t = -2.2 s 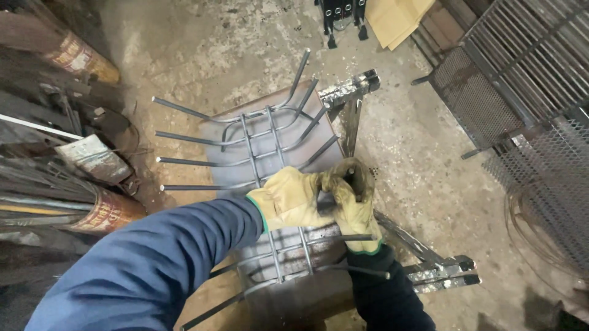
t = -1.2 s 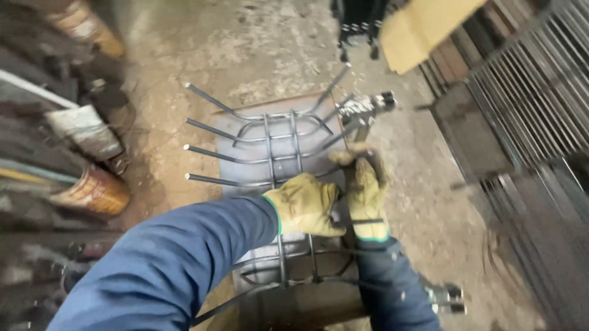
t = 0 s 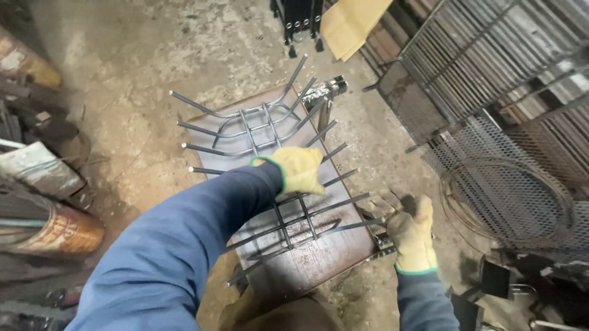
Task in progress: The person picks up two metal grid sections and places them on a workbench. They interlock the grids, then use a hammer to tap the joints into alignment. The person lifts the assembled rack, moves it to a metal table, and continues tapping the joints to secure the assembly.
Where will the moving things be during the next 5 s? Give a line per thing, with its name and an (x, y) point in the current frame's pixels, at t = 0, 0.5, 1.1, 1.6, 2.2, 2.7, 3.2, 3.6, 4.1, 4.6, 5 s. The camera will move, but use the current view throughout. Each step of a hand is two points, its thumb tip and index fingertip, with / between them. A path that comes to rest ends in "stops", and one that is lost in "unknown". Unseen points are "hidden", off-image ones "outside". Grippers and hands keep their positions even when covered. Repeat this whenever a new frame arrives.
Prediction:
bent steel rod rack: (276, 169) (284, 177) (287, 178) (283, 182) (292, 190) (288, 185) (289, 183) (288, 191) (240, 194) (240, 194) (280, 197)
left hand: (324, 194)/(312, 164) (325, 210)/(314, 177) (350, 194)/(340, 164) (341, 193)/(333, 169) (349, 208)/(329, 188) (334, 204)/(326, 191) (338, 199)/(329, 191) (340, 211)/(326, 187) (223, 220)/(223, 175) (204, 253)/(197, 221) (330, 250)/(308, 218)
right hand: (422, 198)/(390, 185) (347, 176)/(340, 148) (342, 172)/(342, 163) (345, 185)/(348, 180) (353, 160)/(351, 135) (345, 150)/(341, 145) (350, 158)/(346, 144) (409, 176)/(377, 165) (439, 265)/(402, 248) (384, 243)/(382, 235) (366, 222)/(349, 180)

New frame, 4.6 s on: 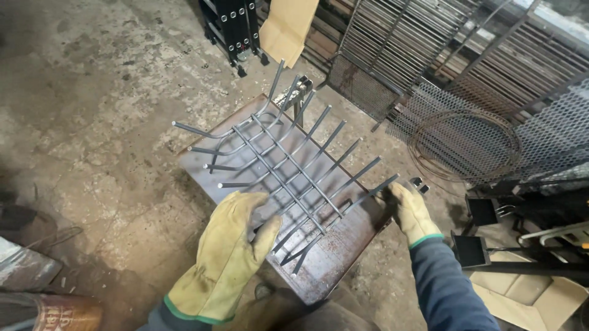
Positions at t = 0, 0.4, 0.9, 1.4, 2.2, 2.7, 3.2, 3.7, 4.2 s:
bent steel rod rack: (283, 169) (307, 166) (330, 146) (324, 146) (328, 155) (330, 161) (332, 142) (325, 164) (326, 179)
left hand: (280, 218)/(264, 193) (369, 189)/(338, 173) (397, 163)/(381, 142) (376, 160)/(364, 162) (392, 172)/(363, 149) (395, 176)/(367, 148) (386, 179)/(368, 157) (386, 186)/(364, 168) (352, 175)/(326, 174)
right hand: (397, 182)/(392, 179) (383, 161)/(351, 138) (384, 140)/(378, 130) (377, 140)/(375, 141) (389, 145)/(377, 127) (373, 131)/(364, 123) (377, 121)/(370, 121) (393, 132)/(381, 121) (440, 232)/(432, 232)

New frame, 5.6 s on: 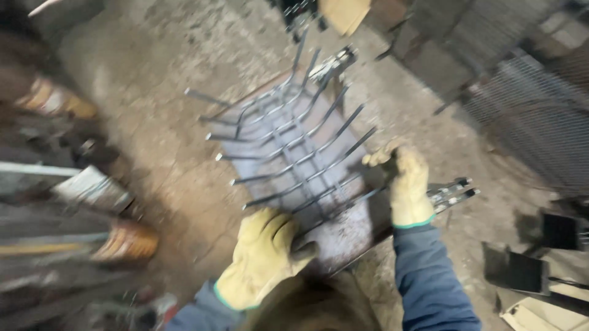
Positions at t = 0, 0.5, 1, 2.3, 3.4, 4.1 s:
bent steel rod rack: (294, 154) (295, 159) (294, 131) (310, 129) (294, 156) (293, 151)
left hand: (310, 250)/(296, 227) (314, 262)/(284, 234) (239, 204)/(221, 194) (283, 209)/(276, 209) (263, 158)/(232, 139) (244, 142)/(240, 144)
right hand: (403, 154)/(386, 155) (381, 184)/(374, 162) (342, 185)/(334, 157) (360, 42)/(337, 51) (358, 67)/(343, 63) (358, 58)/(341, 60)

